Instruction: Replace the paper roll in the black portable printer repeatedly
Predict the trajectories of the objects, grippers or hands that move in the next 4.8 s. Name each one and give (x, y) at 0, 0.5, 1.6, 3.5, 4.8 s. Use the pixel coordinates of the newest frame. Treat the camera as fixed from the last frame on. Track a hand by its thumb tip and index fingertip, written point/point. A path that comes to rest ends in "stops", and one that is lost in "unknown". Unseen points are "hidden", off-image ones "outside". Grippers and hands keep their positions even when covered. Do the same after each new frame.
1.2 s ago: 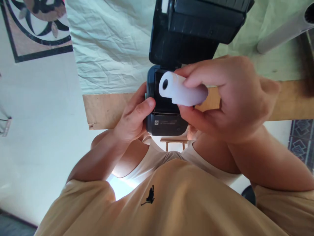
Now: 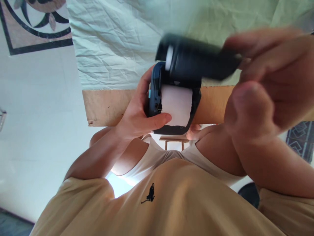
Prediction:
thick white paper roll with narrow core: (177, 102) hidden hidden (292, 40) (230, 58)
left hand: (167, 118)/(164, 71) (158, 110)/(169, 83) (135, 77)/(162, 81) (158, 88)/(165, 70) (157, 89)/(164, 70)
right hand: (236, 85)/(224, 91) (181, 109)/(183, 68) (179, 118)/(180, 51) (265, 51)/(273, 34) (262, 60)/(290, 1)

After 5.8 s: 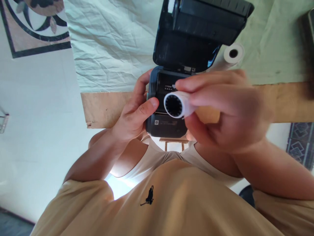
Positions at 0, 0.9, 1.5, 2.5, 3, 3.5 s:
thin white paper roll with wide core: (183, 104) (173, 92) (175, 94) (171, 106) stops
left hand: (153, 94)/(158, 75) (154, 95)/(160, 73) (153, 100)/(165, 77) (158, 114)/(163, 75) (161, 119)/(163, 75) (161, 115)/(163, 75)
right hand: (183, 105)/(176, 92) (183, 101)/(180, 102) (181, 99)/(177, 99) (172, 126)/(168, 125) (222, 90)/(220, 70) (214, 87)/(212, 65)

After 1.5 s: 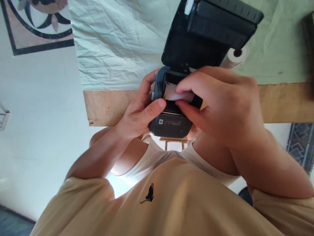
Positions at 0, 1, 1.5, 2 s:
thin white paper roll with wide core: (178, 92) (175, 104) stops
left hand: (156, 97)/(168, 75) (160, 112)/(167, 73) (164, 117)/(167, 73) (164, 113)/(166, 73)
right hand: (184, 98)/(180, 98) (174, 124)/(170, 123) (226, 88)/(224, 68) (217, 85)/(216, 63)

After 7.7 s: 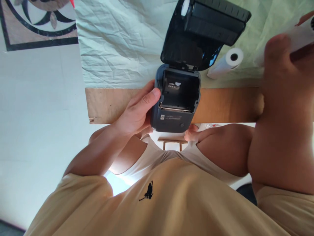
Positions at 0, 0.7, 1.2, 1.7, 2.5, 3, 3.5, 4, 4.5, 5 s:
thick white paper roll with narrow core: (226, 63) (221, 63) (218, 72) (192, 89) (178, 96) (179, 100) hidden hidden hidden hidden
left hand: (155, 83)/(174, 83) (155, 84)/(176, 84) (157, 84)/(176, 83) (163, 93)/(175, 83) (162, 91)/(173, 84) (179, 94)/(170, 62) (171, 118)/(161, 66) (166, 102)/(171, 84) (151, 85)/(173, 76) (148, 74)/(171, 62)

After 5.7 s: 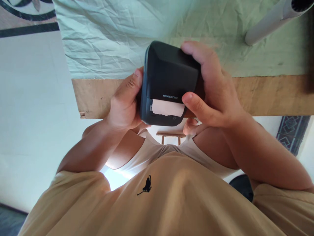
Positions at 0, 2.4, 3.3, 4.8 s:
thick white paper roll with narrow core: hidden (285, 38) (220, 51) (220, 51)
left hand: (129, 60)/(167, 68) (122, 62)/(167, 65) (127, 68)/(163, 69) (134, 66)/(168, 68)

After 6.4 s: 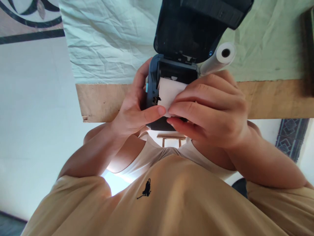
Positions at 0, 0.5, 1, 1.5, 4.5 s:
left hand: (162, 104)/(163, 64) (162, 121)/(162, 61) (162, 116)/(160, 67) (152, 95)/(165, 80) (132, 63)/(168, 71)

